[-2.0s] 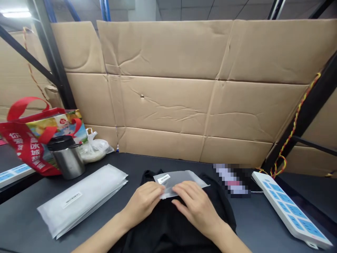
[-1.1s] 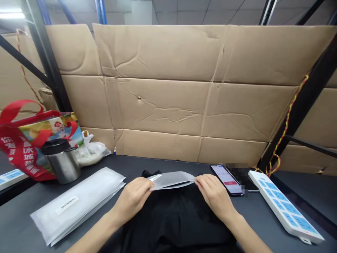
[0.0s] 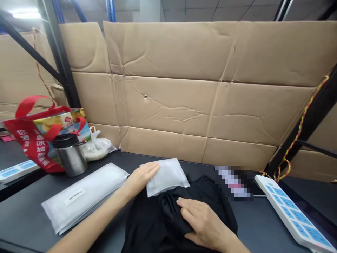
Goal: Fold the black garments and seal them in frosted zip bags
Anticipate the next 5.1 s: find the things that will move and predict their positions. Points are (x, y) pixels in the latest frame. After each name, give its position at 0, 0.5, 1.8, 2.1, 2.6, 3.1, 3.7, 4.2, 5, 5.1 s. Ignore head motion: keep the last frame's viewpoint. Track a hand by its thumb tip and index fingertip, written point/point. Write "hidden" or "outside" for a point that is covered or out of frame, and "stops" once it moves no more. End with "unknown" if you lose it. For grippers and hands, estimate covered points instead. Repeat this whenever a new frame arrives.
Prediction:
frosted zip bag: (166, 176) (102, 184) (106, 178) stops
black garment: (174, 207) (173, 210) (173, 198) (175, 196) (179, 196) (187, 217) (179, 209) (178, 206) (181, 196) (180, 197)
left hand: (149, 174)/(160, 169) (64, 201)/(90, 183) (156, 187)/(154, 186) (150, 184)/(150, 184) (147, 183)/(147, 184) (136, 250)/(145, 250) (158, 170)/(158, 176) (154, 171)/(159, 164) (146, 176)/(153, 168) (142, 173)/(148, 164)
right hand: (187, 226)/(179, 217) (183, 227)/(176, 209) (197, 194)/(199, 183) (214, 186)/(212, 181) (216, 185)/(214, 184) (232, 200)/(229, 203) (189, 174)/(184, 171) (193, 170)/(188, 166) (214, 174)/(208, 170) (216, 175)/(210, 171)

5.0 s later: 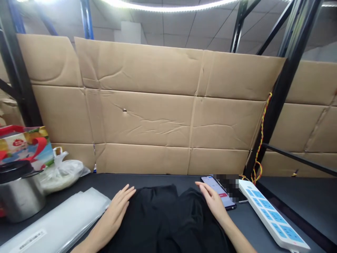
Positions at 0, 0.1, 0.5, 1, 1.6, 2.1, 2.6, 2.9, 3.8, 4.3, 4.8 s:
black garment: (168, 221) (167, 223) (165, 229) (165, 228) (165, 229) (166, 230) (165, 228) (165, 229) (160, 234) (161, 244) (164, 238)
left hand: (127, 204)/(136, 191) (122, 200)/(129, 187) (123, 205)/(130, 192) (124, 205)/(131, 192) (123, 205)/(130, 192) (123, 206)/(129, 193) (123, 205)/(130, 193) (123, 206)/(129, 193) (128, 194)/(131, 192) (123, 219)/(128, 219) (130, 221)/(140, 206)
right hand: (201, 188)/(195, 184) (203, 189)/(197, 185) (201, 196)/(195, 194) (201, 196)/(195, 194) (201, 197)/(196, 194) (201, 197)/(196, 194) (201, 197)/(196, 194) (201, 197)/(196, 194) (172, 187)/(170, 188) (180, 209)/(176, 212) (189, 197)/(189, 192)

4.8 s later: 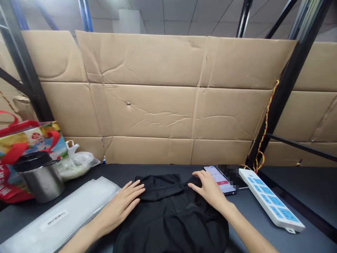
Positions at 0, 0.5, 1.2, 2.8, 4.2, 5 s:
black garment: (170, 216) (171, 216) (172, 216) (172, 205) (160, 199) (163, 199)
left hand: (138, 202)/(147, 191) (141, 207)/(148, 199) (141, 207)/(148, 199) (127, 206)/(126, 212) (135, 193)/(140, 185) (137, 195)/(142, 187)
right hand: (191, 183)/(191, 179) (197, 188)/(195, 191) (197, 187)/(195, 187) (212, 198)/(214, 207) (187, 177)/(186, 176) (181, 189)/(186, 185)

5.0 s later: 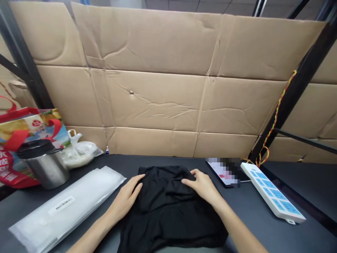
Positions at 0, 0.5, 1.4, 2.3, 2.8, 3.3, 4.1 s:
frosted zip bag: (94, 186) (94, 186) (94, 186) (94, 186) (94, 186) (150, 173) (151, 171)
black garment: (166, 188) (177, 185) (167, 193) (163, 194) (168, 193) (187, 181) (160, 185)
left hand: (141, 184)/(145, 177) (151, 193)/(159, 184) (150, 196)/(157, 188) (142, 190)/(146, 185) (101, 186)/(97, 194) (159, 182)/(160, 186) (153, 178)/(152, 181)
right hand: (184, 180)/(189, 176) (193, 174)/(196, 169) (159, 212)/(159, 181) (162, 212)/(154, 190) (162, 215)/(155, 188) (192, 170)/(187, 168) (167, 197)/(155, 183)

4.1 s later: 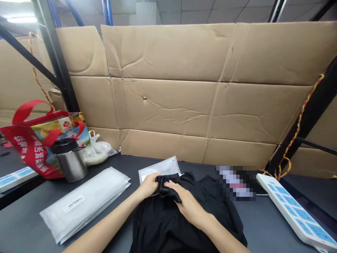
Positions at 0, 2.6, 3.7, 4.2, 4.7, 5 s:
frosted zip bag: (160, 173) (168, 175) (170, 178) stops
black garment: (168, 188) (171, 177) stops
left hand: (162, 180)/(162, 184) (171, 188)/(178, 176) (167, 203)/(176, 192) (189, 186)/(190, 187) (147, 196)/(147, 200) (178, 184)/(181, 172)

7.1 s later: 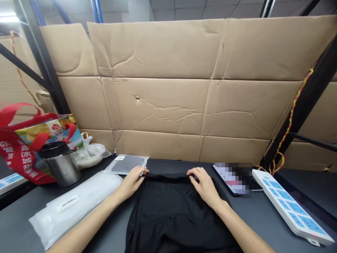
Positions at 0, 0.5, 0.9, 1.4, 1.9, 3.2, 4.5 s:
black garment: (173, 212) (177, 213) (180, 214) (182, 216) (178, 202) (186, 195) (177, 194)
left hand: (144, 176)/(148, 175) (152, 190)/(161, 182) (154, 197)/(162, 188) (148, 235)/(147, 222) (137, 203)/(137, 201) (198, 212)/(202, 194) (156, 203)/(162, 189)
right hand: (192, 176)/(188, 177) (199, 180)/(195, 180) (206, 175)/(204, 177) (235, 248)/(222, 215) (222, 207)/(221, 210) (217, 185)/(223, 190) (196, 185)/(203, 188)

